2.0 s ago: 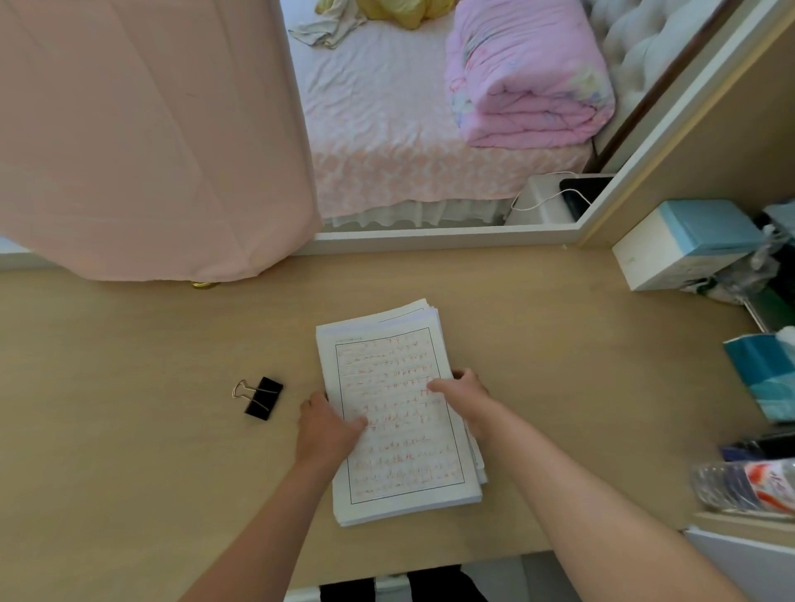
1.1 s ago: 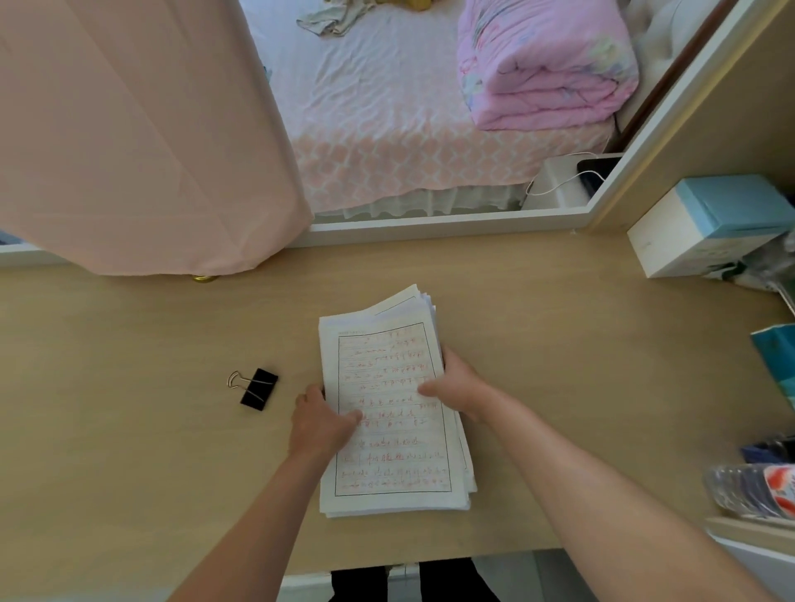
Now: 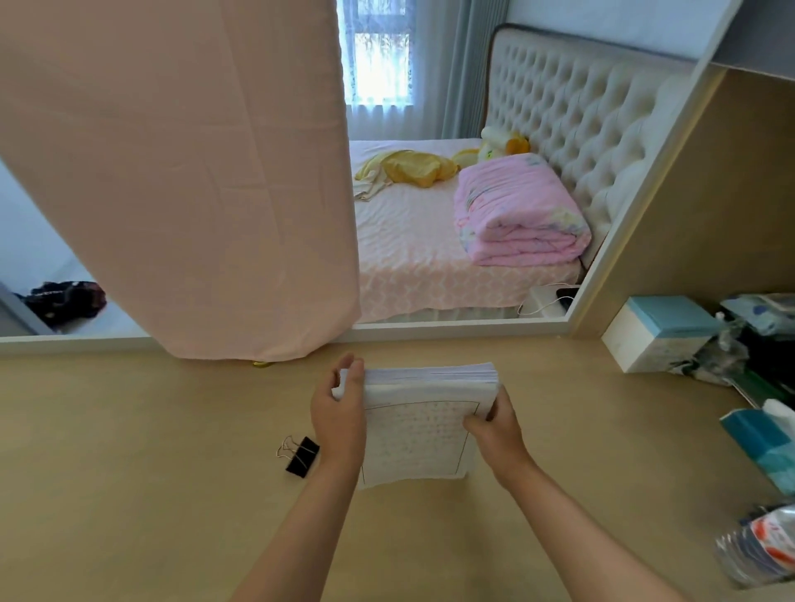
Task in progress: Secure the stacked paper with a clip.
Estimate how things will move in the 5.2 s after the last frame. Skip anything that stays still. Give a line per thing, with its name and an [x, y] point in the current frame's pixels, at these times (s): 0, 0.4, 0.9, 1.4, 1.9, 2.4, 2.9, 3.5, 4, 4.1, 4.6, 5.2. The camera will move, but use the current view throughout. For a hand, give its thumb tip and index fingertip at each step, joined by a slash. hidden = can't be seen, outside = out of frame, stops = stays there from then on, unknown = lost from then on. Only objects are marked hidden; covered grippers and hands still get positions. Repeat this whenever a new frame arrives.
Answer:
stack of handwritten paper: [416, 429] [414, 428] [417, 432] [418, 435] [415, 432] [415, 434] [412, 430] [443, 401] [437, 388] [438, 404] [439, 411] [438, 414]
left hand: [360, 362]/[361, 356] [355, 361]/[355, 352] [355, 375]/[362, 372] [324, 397]/[361, 388] [370, 414]/[355, 393] [387, 421]/[379, 395] [389, 420]/[380, 395] [354, 395]/[362, 389] [376, 402]/[384, 376] [378, 413]/[380, 385] [363, 359]/[363, 366] [361, 374]/[366, 368]
right hand: [467, 425]/[465, 385] [461, 417]/[465, 389] [465, 420]/[465, 386] [466, 423]/[465, 391] [461, 406]/[459, 391] [453, 404]/[467, 375] [410, 388]/[394, 383] [496, 365]/[493, 349] [487, 402]/[489, 382] [489, 418]/[488, 397] [499, 414]/[493, 387] [498, 413]/[496, 390]

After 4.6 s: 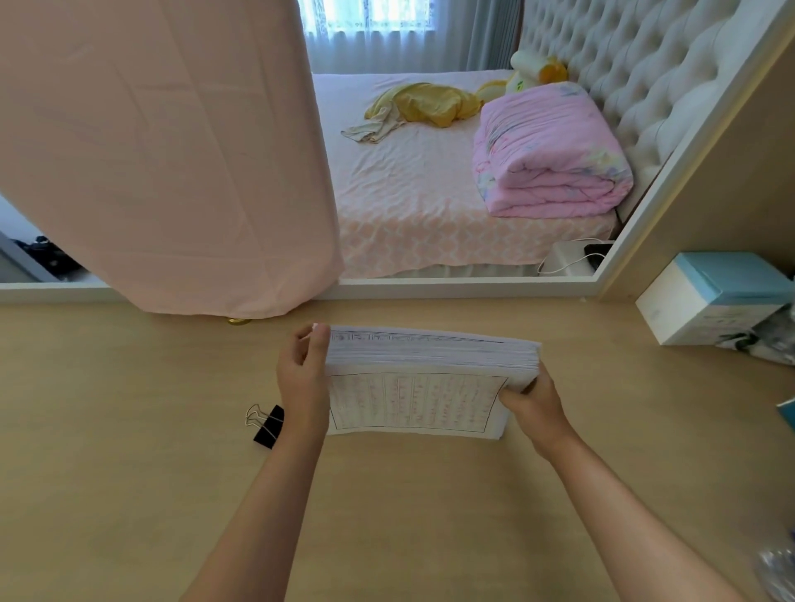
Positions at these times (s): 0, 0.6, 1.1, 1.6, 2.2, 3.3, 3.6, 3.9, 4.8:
stack of handwritten paper: [422, 389] [422, 392] [423, 395] [419, 394] [422, 400] [403, 405] [403, 400] [402, 396] [414, 397]
black binder clip: [270, 427] [270, 427] [270, 427] [270, 427] [270, 427] [270, 427] [271, 424] [297, 475] [397, 485]
left hand: [324, 323]/[329, 331] [326, 341]/[333, 333] [344, 347]/[328, 341] [481, 393]/[479, 341] [411, 388]/[416, 369] [312, 393]/[307, 384] [278, 444]/[283, 412] [275, 490]/[300, 476] [380, 381]/[382, 369]
right hand: [499, 395]/[494, 360] [499, 392]/[498, 365] [498, 393]/[495, 371] [499, 393]/[496, 372] [501, 396]/[496, 381] [426, 388]/[441, 378] [432, 392]/[445, 381] [428, 385]/[445, 376] [425, 380]/[439, 372]

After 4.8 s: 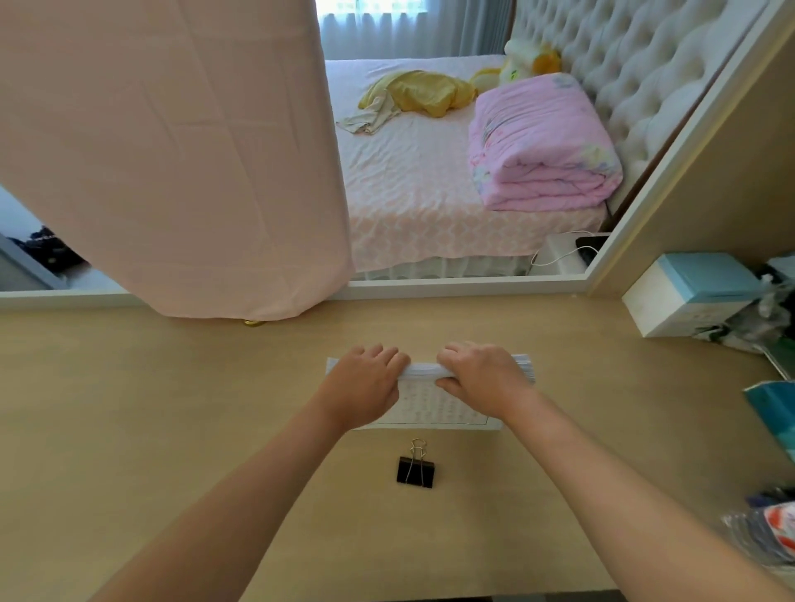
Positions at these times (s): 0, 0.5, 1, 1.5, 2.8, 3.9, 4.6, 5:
black binder clip: [416, 470] [416, 470] [409, 466] [436, 337] [421, 367] [419, 373] [438, 384] [424, 377]
left hand: [397, 381]/[397, 370] [392, 377]/[393, 373] [390, 372]/[393, 369] [392, 376]/[393, 371] [387, 365]/[391, 363] [388, 368]/[390, 367] [384, 397]/[386, 391] [388, 386]/[393, 373]
right hand: [436, 379]/[449, 372] [435, 406]/[436, 344] [410, 462]/[418, 462] [443, 358]/[460, 301] [423, 385]/[436, 363] [421, 374]/[424, 342] [420, 344]/[433, 355] [393, 363]/[405, 372]

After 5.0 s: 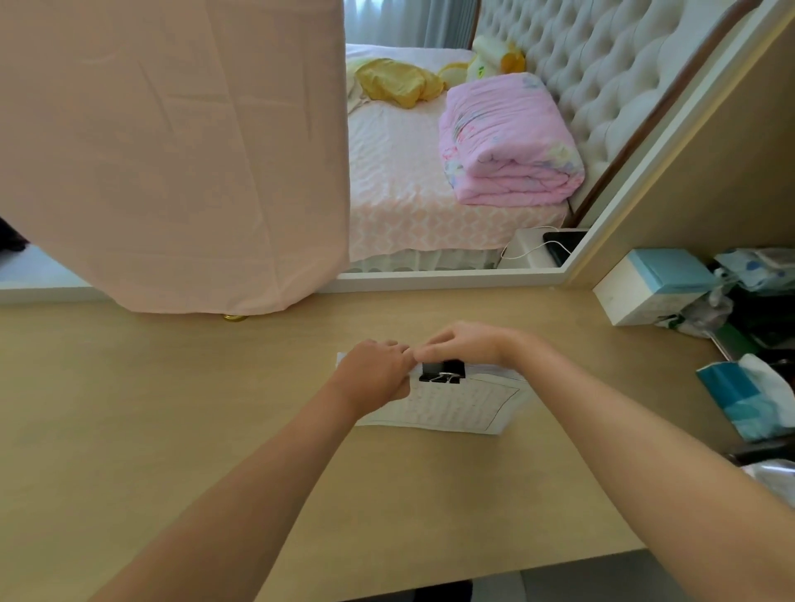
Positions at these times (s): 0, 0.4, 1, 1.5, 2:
stack of handwritten paper: [434, 396] [430, 386] [425, 377] [397, 407] [379, 408]
black binder clip: [442, 370] [431, 359] [425, 329] [355, 377] [332, 403]
left hand: [396, 380]/[401, 367] [403, 366]/[407, 356] [397, 347]/[398, 337] [357, 404]/[356, 407] [348, 439]/[330, 438]
right hand: [411, 357]/[416, 365] [430, 428]/[424, 346] [473, 342]/[535, 304] [440, 415]/[434, 416] [411, 427]/[429, 386]

